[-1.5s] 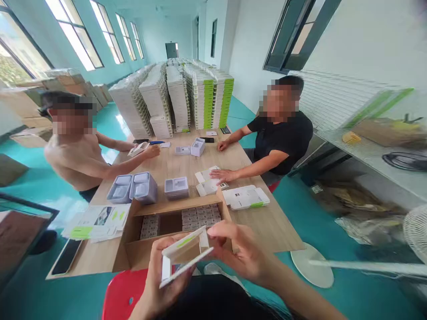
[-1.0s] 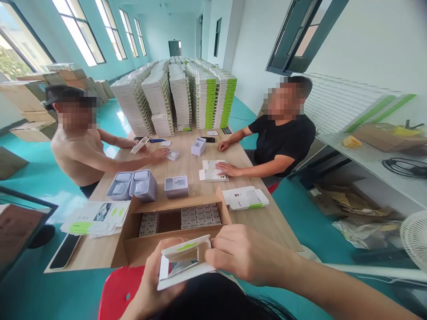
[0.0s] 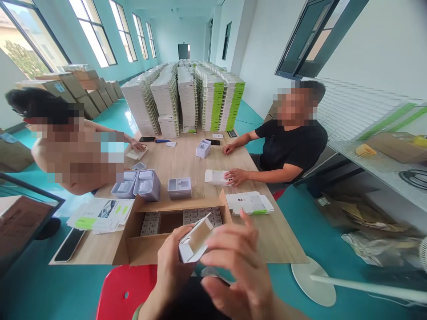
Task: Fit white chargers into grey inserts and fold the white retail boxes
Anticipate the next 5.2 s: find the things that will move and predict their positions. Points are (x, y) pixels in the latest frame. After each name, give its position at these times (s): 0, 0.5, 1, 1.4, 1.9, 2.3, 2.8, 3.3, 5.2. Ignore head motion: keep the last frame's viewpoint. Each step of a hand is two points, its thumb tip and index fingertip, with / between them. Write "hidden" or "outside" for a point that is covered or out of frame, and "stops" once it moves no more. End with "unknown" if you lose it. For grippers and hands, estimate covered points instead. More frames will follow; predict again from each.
white and green retail box: (195, 241) (198, 255) (193, 250) (192, 252) (185, 252) (187, 252) (191, 262) (191, 244) (190, 260)
left hand: (193, 243)/(192, 230) (211, 268)/(206, 252) (193, 283)/(222, 240) (207, 289)/(229, 255) (193, 284)/(218, 242) (190, 282)/(206, 249) (180, 240)/(195, 240) unknown
right hand: (198, 273)/(199, 256) (196, 263)/(199, 272) (198, 261)/(189, 241) (193, 266)/(189, 240) (185, 264)/(181, 246) (182, 262)/(180, 251) (197, 236)/(200, 228) (204, 241)/(195, 232) (197, 242)/(204, 219)

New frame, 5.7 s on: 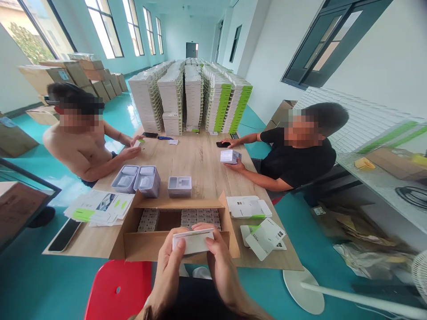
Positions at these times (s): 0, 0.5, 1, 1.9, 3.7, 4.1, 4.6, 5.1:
white and green retail box: (193, 243) (193, 239) (187, 246) (192, 254) (200, 184) stops
white and green retail box: (99, 206) (99, 206) (99, 206) (99, 206) (99, 206) (93, 208) (177, 196) (196, 197)
left hand: (184, 236)/(189, 235) (180, 226)/(185, 221) (180, 213)/(182, 212) (196, 248)/(194, 241) (106, 223)/(103, 225) (96, 223)/(93, 222) (171, 218)/(166, 224) (194, 233)/(191, 240)
right hand: (208, 237)/(196, 231) (212, 224)/(197, 218) (201, 224)/(191, 219) (208, 208)/(203, 216) (209, 186)/(211, 185) (206, 211)/(206, 212) (205, 219)/(200, 210) (195, 227)/(213, 195)

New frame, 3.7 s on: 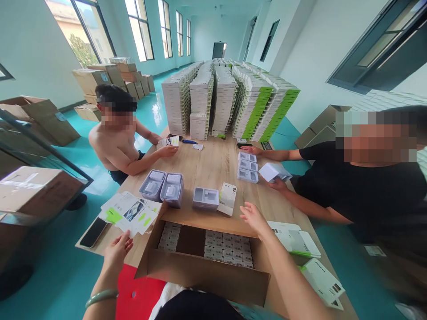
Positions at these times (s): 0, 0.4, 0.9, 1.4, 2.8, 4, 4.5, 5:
white and green retail box: (129, 213) (121, 216) (219, 231) (247, 240) (207, 234) (220, 249) (255, 278) (260, 304)
left hand: (130, 231)/(127, 233) (122, 232)/(120, 231) (213, 263)/(201, 262) (251, 303)/(237, 299) (216, 274)/(218, 262) (251, 286)/(220, 252) (242, 280)/(233, 281) (241, 292)/(232, 289)
right hand: (243, 207)/(243, 205) (247, 248)/(242, 245) (258, 274)/(248, 255) (240, 277)/(269, 240) (235, 309)/(235, 278) (253, 304)/(247, 251) (278, 261)/(258, 227) (291, 279)/(262, 250)

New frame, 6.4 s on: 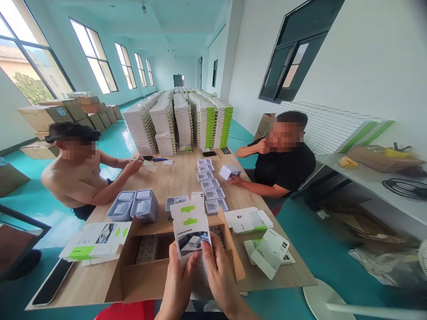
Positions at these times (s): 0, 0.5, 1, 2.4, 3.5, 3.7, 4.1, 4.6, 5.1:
white and green retail box: (191, 231) (182, 239) (189, 255) (196, 257) (201, 274) (206, 282) (206, 289) (207, 291) (211, 297)
left hand: (192, 246)/(186, 241) (182, 236)/(183, 232) (175, 236)/(171, 232) (182, 261)/(183, 256) (195, 263)/(192, 246) (200, 269)/(200, 251) (199, 281)/(201, 255) (199, 292)/(202, 269) (200, 302)/(208, 286)
right hand: (205, 241)/(200, 236) (193, 267)/(189, 242) (196, 250)/(193, 225) (206, 258)/(205, 255) (214, 261)/(212, 256) unknown

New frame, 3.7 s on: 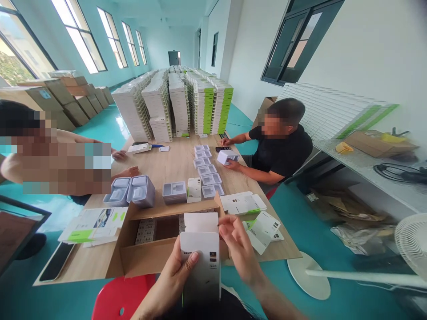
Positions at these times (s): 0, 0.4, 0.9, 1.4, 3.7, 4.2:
white and green retail box: (201, 260) (201, 266) (202, 268) (205, 274) (198, 261) (197, 264)
left hand: (195, 249)/(196, 232) (194, 260)/(197, 236) (194, 269)/(198, 248) (195, 278)/(202, 264) unknown

